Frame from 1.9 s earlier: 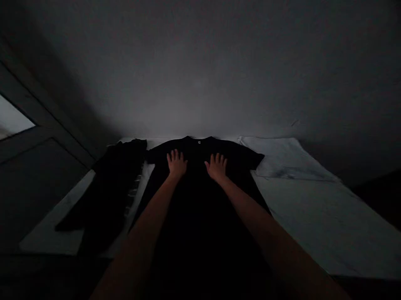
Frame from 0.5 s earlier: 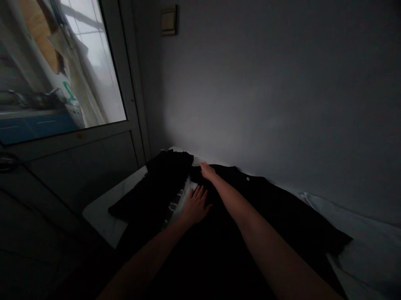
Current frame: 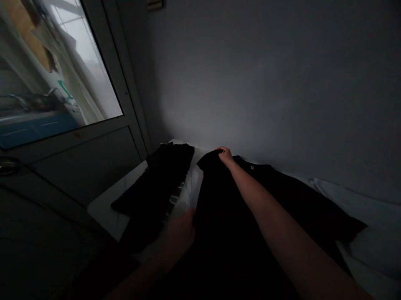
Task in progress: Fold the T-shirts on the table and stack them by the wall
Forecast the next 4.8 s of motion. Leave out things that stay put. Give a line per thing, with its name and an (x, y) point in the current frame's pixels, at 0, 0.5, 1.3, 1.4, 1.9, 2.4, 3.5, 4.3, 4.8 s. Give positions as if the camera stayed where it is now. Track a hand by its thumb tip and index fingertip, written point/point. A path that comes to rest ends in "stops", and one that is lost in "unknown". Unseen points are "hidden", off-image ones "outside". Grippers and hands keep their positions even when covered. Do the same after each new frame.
black T-shirt with white neck label: (244, 225) (260, 241) (255, 229) (252, 223) (254, 225) (254, 226) (285, 263) outside (306, 295)
left hand: (187, 226)/(194, 218) (230, 259)/(238, 247) (231, 157)/(233, 153) (233, 155)/(234, 152) (239, 160)/(240, 158) (241, 160)/(241, 159) (231, 256)/(244, 242) outside outside
right hand: (213, 154)/(209, 152) (252, 169)/(249, 169) (252, 166)/(255, 167) (250, 170)/(255, 167) (262, 178)/(259, 172) (263, 183)/(262, 177) outside/(211, 284) outside outside

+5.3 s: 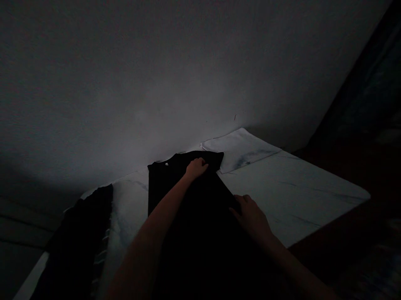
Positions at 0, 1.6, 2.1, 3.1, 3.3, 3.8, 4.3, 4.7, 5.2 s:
black T-shirt with white neck label: (200, 221) (185, 213) (184, 203) (186, 208) (184, 213) (182, 225) (182, 232) (181, 217) (182, 228)
left hand: (207, 165)/(204, 164) (167, 170)/(160, 168) (163, 174)/(159, 171) (161, 175)/(164, 172) (163, 173)/(162, 169) (188, 195)/(184, 198) (192, 206)/(194, 207) (197, 225)/(207, 228) unknown
right hand: (233, 207)/(232, 198) (198, 240)/(194, 227) (184, 155)/(178, 152) (178, 172)/(175, 166) (188, 188)/(183, 180) (191, 232)/(196, 219) (200, 255)/(193, 237) (219, 281)/(199, 258) (225, 281)/(217, 257)

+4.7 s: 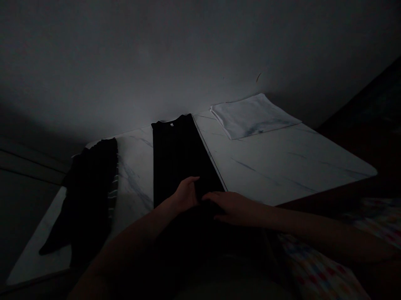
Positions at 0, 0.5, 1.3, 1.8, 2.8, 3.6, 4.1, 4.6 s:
black T-shirt with white neck label: (185, 171) (188, 178) (187, 181) (185, 182) (184, 185) (179, 143) (181, 147) (177, 143)
right hand: (216, 219)/(201, 202) (224, 218)/(218, 202) (239, 236)/(230, 238) (230, 229)/(213, 233) (233, 220)/(214, 226) (185, 109)/(184, 109) (187, 113)/(188, 113) (188, 143)/(189, 135)

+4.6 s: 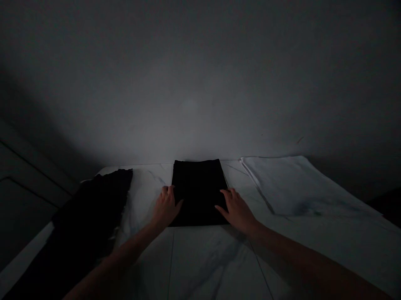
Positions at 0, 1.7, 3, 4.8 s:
black T-shirt with white neck label: (199, 193) (223, 258) (304, 182) (305, 194)
left hand: (180, 197)/(176, 186) (177, 238)/(172, 222) (269, 181)/(257, 167) (182, 220)/(182, 207)
right hand: (216, 202)/(218, 190) (250, 229)/(248, 215) (303, 173)/(304, 175) unknown

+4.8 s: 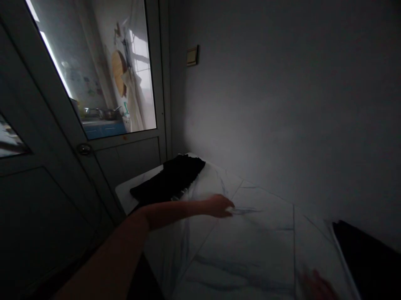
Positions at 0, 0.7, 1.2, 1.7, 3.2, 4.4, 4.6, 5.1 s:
plain black T-shirt: (172, 179) (166, 178) (219, 266) (225, 296) (236, 260) (280, 222) (249, 239) (237, 243)
left hand: (230, 215)/(233, 208) (203, 176)/(203, 175) outside (229, 225)/(235, 216) (221, 177)/(219, 175) (220, 71)/(209, 88) (229, 143)/(223, 146) (225, 179)/(225, 178)

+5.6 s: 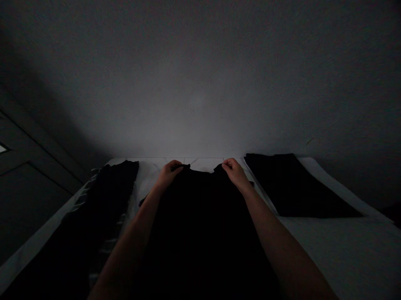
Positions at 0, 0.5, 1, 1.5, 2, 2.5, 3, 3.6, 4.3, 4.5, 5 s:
plain black T-shirt: (200, 233) (203, 253) (202, 256) (203, 258) (211, 231) (193, 185) (225, 289) (201, 226) (200, 214) (199, 216) (200, 237)
left hand: (182, 168)/(182, 167) (199, 183)/(196, 181) (191, 177)/(189, 169) (199, 183)/(203, 184) (149, 144)/(146, 147) (60, 114)/(65, 109) unknown
right hand: (221, 164)/(221, 165) (210, 187)/(211, 188) (227, 171)/(223, 170) (214, 187)/(210, 184) (276, 109)/(274, 109) outside/(381, 95) outside (231, 166)/(229, 167) (228, 160)/(225, 159) (210, 176)/(208, 169) (212, 202)/(218, 187)

